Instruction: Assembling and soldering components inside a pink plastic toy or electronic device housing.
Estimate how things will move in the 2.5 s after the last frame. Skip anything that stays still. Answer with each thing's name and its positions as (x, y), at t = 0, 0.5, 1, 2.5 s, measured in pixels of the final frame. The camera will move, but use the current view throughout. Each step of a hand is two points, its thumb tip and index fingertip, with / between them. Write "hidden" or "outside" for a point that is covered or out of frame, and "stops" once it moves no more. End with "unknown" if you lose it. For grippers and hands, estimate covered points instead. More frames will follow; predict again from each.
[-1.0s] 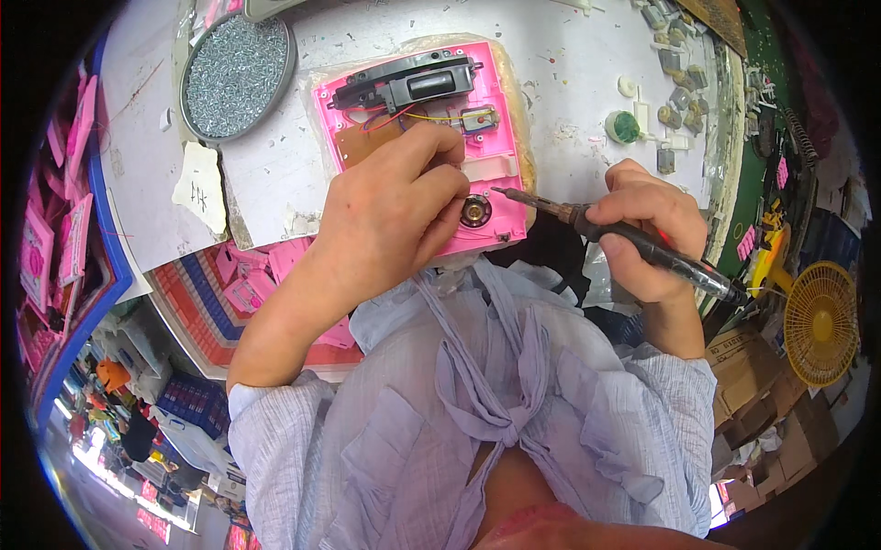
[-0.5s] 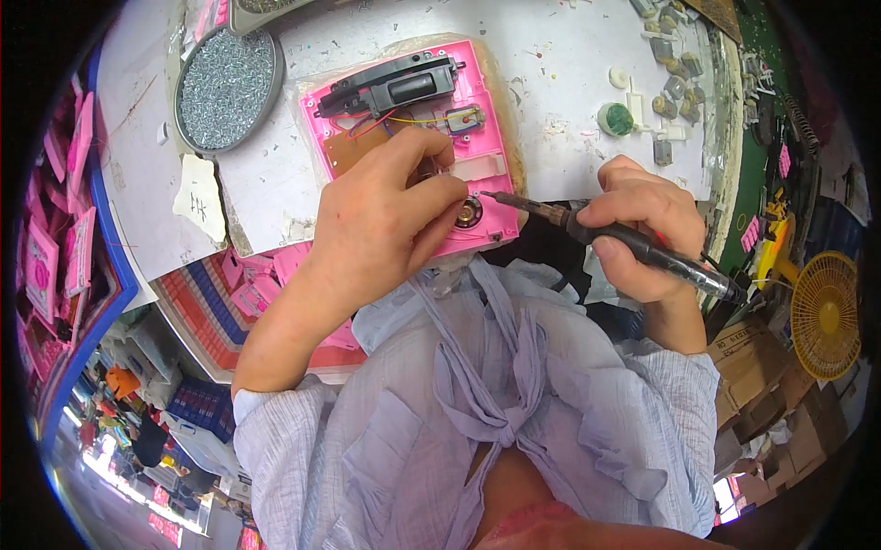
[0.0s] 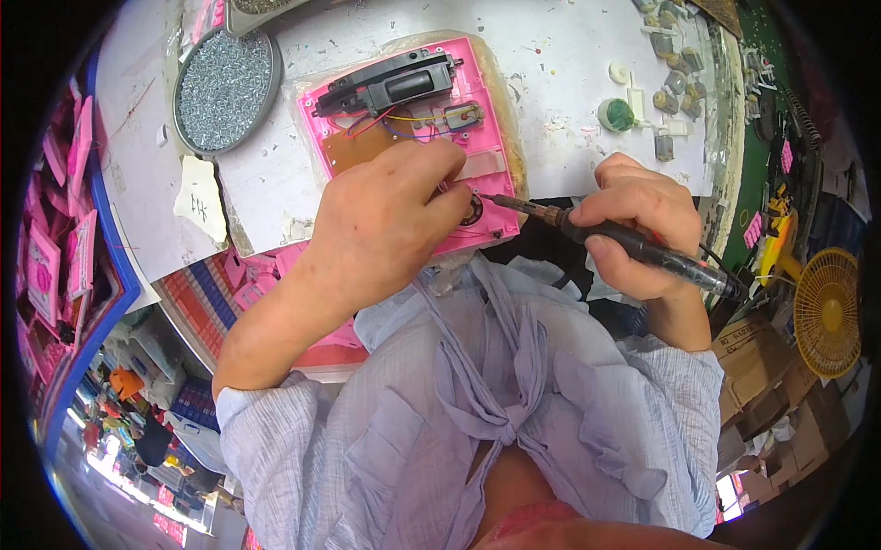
black soldering iron: (610, 236) (610, 240) (608, 240) (521, 219)
right hand: (590, 243)/(583, 213) (589, 250)/(584, 216) (585, 247)/(575, 220) (496, 250)/(500, 193)

